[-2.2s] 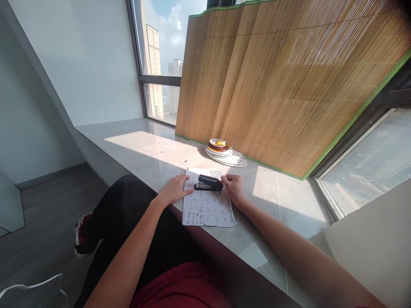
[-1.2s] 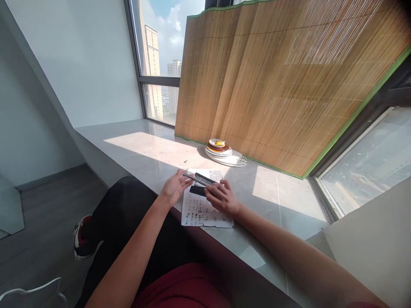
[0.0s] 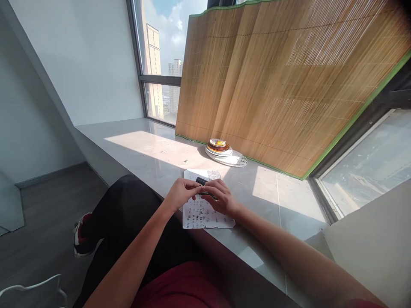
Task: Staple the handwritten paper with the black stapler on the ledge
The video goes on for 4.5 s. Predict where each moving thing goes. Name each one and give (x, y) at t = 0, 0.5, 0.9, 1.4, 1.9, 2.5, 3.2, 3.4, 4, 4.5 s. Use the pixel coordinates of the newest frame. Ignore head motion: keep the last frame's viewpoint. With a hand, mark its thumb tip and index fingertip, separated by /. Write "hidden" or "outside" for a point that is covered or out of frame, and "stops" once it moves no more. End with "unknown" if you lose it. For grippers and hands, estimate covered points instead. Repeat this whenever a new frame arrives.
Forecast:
black stapler: (205, 185) (207, 189) (206, 188) (206, 188) (204, 186) (204, 187) (205, 187) (206, 187) (216, 176) (229, 181)
left hand: (207, 187)/(205, 193) (208, 185)/(207, 183) (186, 160)/(188, 158) (179, 170)/(183, 170) (179, 173)/(182, 174) (188, 183)/(192, 184) (184, 183)/(185, 185) (189, 184)/(189, 184) (200, 186)/(204, 179) (207, 196)/(211, 187)
right hand: (203, 195)/(199, 190) (208, 186)/(206, 185) (232, 176)/(231, 177) (230, 170)/(228, 172) (203, 190)/(205, 188) (203, 190)/(206, 189) (205, 189)/(208, 190) (207, 190)/(208, 189) (217, 177)/(217, 174) (228, 181)/(228, 180)

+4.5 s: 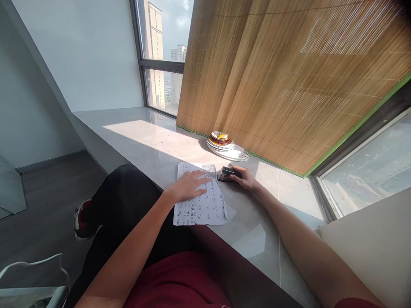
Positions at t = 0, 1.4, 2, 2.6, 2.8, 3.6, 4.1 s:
black stapler: (229, 175) (219, 175) (218, 174) (222, 174) (229, 170) (218, 182) (205, 180)
handwritten paper: (200, 195) (202, 196) (202, 196) (202, 197) (201, 196) (213, 198) (206, 196)
left hand: (206, 189)/(211, 180) (209, 194)/(218, 184) (209, 194)/(217, 184) (209, 193)/(217, 184) (210, 193)/(216, 184) (181, 171)/(186, 174) (180, 171)/(185, 171)
right hand: (229, 175)/(228, 174) (220, 176)/(211, 168) (220, 176)/(210, 170) (223, 178)/(215, 167) (229, 171)/(227, 163) (217, 187)/(217, 182) (222, 168)/(224, 164)

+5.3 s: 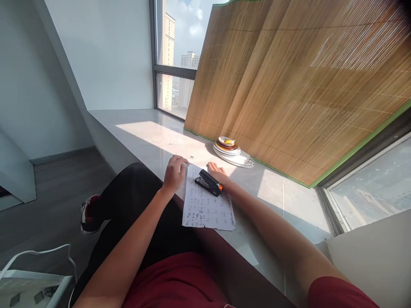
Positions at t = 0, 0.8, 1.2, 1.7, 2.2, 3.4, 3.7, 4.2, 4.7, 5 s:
black stapler: (209, 183) (209, 183) (215, 181) (214, 182) (213, 182) (218, 177) (215, 181) (212, 177) (216, 181) (216, 181)
strip of staples: hidden hidden hidden hidden hidden (184, 166) (194, 170) hidden hidden hidden
left hand: (182, 165)/(189, 165) (203, 184)/(206, 178) (204, 185)/(203, 177) (205, 190)/(203, 179) (203, 188)/(202, 179) (188, 166)/(189, 162) (200, 171)/(201, 171) (213, 185)/(216, 186) (193, 175)/(193, 181) (194, 175)/(193, 182)
right hand: (207, 172)/(207, 165) (229, 179)/(224, 175) (215, 187)/(215, 180) (230, 174)/(226, 184) (223, 175)/(222, 179) (217, 180)/(219, 177) (217, 179)/(218, 175) (214, 187)/(210, 187) (236, 175)/(236, 174) (235, 176)/(234, 172)

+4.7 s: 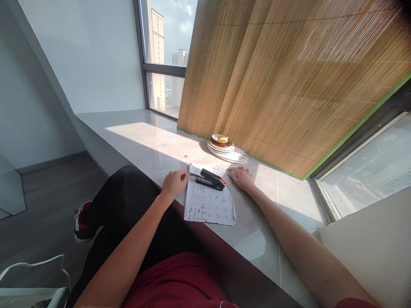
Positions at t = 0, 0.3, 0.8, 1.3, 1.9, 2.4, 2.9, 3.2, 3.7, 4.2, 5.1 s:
left hand: (187, 176)/(187, 182) (188, 175)/(188, 182) (187, 159)/(191, 156) (181, 162)/(186, 161) (187, 165)/(189, 165) (193, 173)/(194, 165) (193, 174)/(194, 170) (193, 174)/(194, 170) (194, 175)/(196, 172) (195, 174)/(197, 173) (201, 179)/(202, 175)
right hand: (231, 172)/(230, 171) (230, 173)/(229, 170) (233, 173)/(231, 168) (232, 173)/(231, 169) (230, 166)/(225, 168) (210, 181)/(207, 173) stops

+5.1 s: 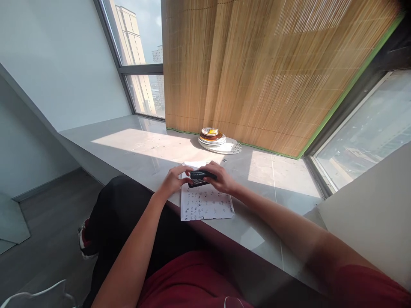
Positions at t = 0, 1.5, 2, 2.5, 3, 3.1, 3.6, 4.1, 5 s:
black stapler: (201, 178) (209, 171) (207, 171) (206, 172) (219, 162) (219, 159) (204, 180) (223, 177) (185, 173)
handwritten paper: (206, 192) (194, 195) (194, 195) (194, 193) (194, 195) (193, 196) (199, 195) (217, 190) (180, 186)
left hand: (193, 177)/(193, 173) (204, 189)/(210, 179) (204, 189)/(210, 179) (205, 189)/(211, 180) (203, 182)/(206, 172) (192, 171)/(195, 167) (168, 172)/(173, 168) (167, 172)/(173, 170) (140, 174)/(137, 168)
right hand: (203, 178)/(197, 172) (212, 171)/(201, 166) (211, 171)/(200, 167) (212, 175)/(198, 170) (221, 163)/(219, 154) (220, 161)/(220, 152) (204, 185)/(205, 182) (220, 170)/(226, 174) (179, 164)/(177, 160)

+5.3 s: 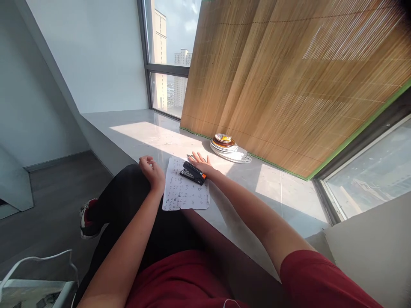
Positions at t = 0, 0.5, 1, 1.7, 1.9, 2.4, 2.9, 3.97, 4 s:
black stapler: (193, 173) (193, 173) (193, 173) (214, 179) (211, 178) stops
handwritten paper: (186, 185) (211, 194) stops
left hand: (153, 165)/(152, 160) (196, 183)/(202, 178) (196, 184)/(201, 178) (197, 184)/(199, 177) stops
right hand: (189, 165)/(188, 159) (215, 172)/(212, 165) (225, 175)/(220, 171) (215, 182)/(212, 174) (212, 181)/(209, 172) (228, 171)/(227, 180) (227, 172)/(232, 182) (224, 174)/(232, 181) (224, 173)/(232, 181)

